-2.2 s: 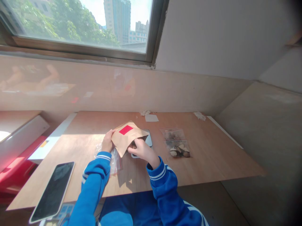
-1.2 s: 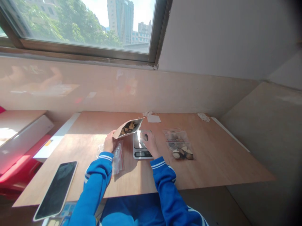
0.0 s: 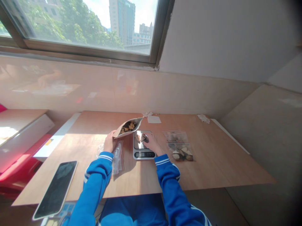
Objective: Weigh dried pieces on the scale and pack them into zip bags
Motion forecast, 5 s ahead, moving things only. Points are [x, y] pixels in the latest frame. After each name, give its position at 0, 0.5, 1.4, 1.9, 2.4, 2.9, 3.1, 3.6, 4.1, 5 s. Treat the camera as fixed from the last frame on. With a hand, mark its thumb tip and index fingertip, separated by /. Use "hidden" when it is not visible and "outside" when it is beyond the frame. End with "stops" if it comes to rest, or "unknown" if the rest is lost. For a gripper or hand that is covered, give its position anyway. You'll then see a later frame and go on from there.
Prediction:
brown paper pouch with red label: [128, 128] [128, 128] [127, 128] [128, 132] [129, 134] [129, 135] [129, 135] [128, 130] [127, 128] [127, 128]
round brown dried slice: hidden hidden hidden hidden hidden hidden hidden [142, 136] [159, 148] [146, 144]
right hand: [145, 142]/[142, 134] [146, 139]/[142, 132] [148, 134]/[147, 132] [145, 133]/[137, 135] unknown

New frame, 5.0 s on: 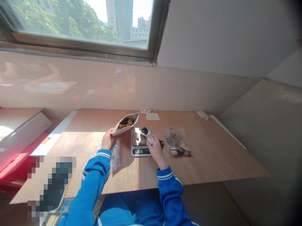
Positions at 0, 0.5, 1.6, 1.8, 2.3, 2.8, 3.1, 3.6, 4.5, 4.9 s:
oblong tan slice with dark rim: hidden [158, 144] [148, 139] stops
dark oval dried slice: hidden hidden hidden hidden hidden hidden hidden [160, 146] [160, 148] [150, 142]
right hand: [150, 141]/[146, 137] [156, 142]/[156, 140] [151, 135]/[151, 133] [150, 136]/[151, 134] [149, 136]/[150, 134] [150, 137]/[150, 134] [156, 137]/[155, 134] [161, 143]/[160, 139] [161, 148]/[159, 146] [153, 143]/[151, 142]

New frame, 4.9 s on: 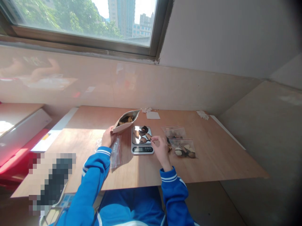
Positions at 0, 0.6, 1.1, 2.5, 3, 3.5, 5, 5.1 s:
brown paper pouch with red label: [126, 121] [126, 121] [126, 121] [119, 115] stops
dark oval dried slice: [150, 141] [135, 141] [127, 142] [137, 139] [137, 139] [137, 139] hidden hidden
left hand: [116, 132]/[116, 128] [116, 132]/[116, 128] [116, 132]/[116, 127] [114, 131]/[111, 125] [104, 131]/[103, 126] [113, 152]/[112, 154] [114, 149]/[113, 154] [115, 149]/[113, 154]
right hand: [153, 141]/[151, 141] [140, 144]/[135, 144] [133, 146]/[129, 140] [151, 152]/[146, 152] [166, 159]/[161, 158] [166, 158]/[162, 154] [165, 150]/[166, 145] [166, 150]/[165, 147]

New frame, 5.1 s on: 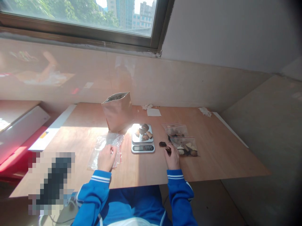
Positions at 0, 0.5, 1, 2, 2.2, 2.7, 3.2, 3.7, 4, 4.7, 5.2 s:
oblong tan slice with dark rim: [150, 134] [150, 134] [149, 135] [151, 133] [152, 134] [164, 137] stops
curved brown dried slice: [168, 150] [134, 143] [137, 137] stops
black dried slice: [163, 144] [163, 144] [163, 144] [163, 144] [163, 145] [162, 145] [163, 147] [163, 147] [156, 141] [150, 135] [150, 135]
right hand: [167, 149]/[167, 146] [132, 141]/[131, 142] [144, 141]/[141, 138] [151, 136]/[148, 133] [153, 136]/[151, 134] [162, 144]/[162, 140] [162, 146]/[162, 143] [163, 146]/[162, 144] [159, 140]/[158, 140] [165, 147]/[161, 145] [164, 147]/[161, 146]

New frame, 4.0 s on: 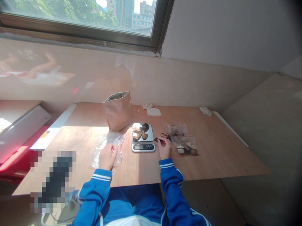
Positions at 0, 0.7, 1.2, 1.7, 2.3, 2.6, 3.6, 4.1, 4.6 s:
brown paper pouch with red label: [118, 112] [118, 112] [118, 112] [118, 112] [118, 112] [118, 112] [128, 129] [128, 130] [121, 115]
black dried slice: [156, 139] [150, 134] [150, 134] [150, 134] [150, 134] [152, 136] [160, 141] stops
left hand: [115, 147]/[114, 151] [114, 147]/[116, 151] [120, 149]/[118, 152] [117, 148]/[117, 152] [115, 129]/[100, 121] [117, 128]/[112, 122] [115, 129]/[116, 124] [115, 129]/[116, 125] [117, 129]/[114, 123]
right hand: [159, 139]/[158, 139] [165, 146]/[161, 144] [164, 146]/[160, 144] [164, 146]/[159, 144] [157, 141]/[157, 138] [156, 133]/[156, 135] unknown

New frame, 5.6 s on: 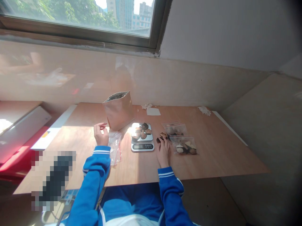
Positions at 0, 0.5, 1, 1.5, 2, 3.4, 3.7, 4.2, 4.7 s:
small brown dried piece: [149, 132] [149, 132] [152, 133] [159, 136] [159, 137] [159, 137] [159, 137] [157, 135] [148, 134]
left hand: [104, 129]/[106, 125] [110, 146]/[112, 145] [110, 145]/[112, 145] [110, 145]/[113, 145] [110, 146]/[113, 145] [110, 146]/[113, 145] [112, 145]/[114, 145] stops
right hand: [160, 144]/[158, 138] [151, 138]/[148, 132] [155, 138]/[153, 134] [161, 143]/[159, 139] [161, 143]/[159, 139] [160, 143]/[159, 139] [160, 143]/[159, 139] [158, 138]/[157, 137] [162, 144]/[160, 138]

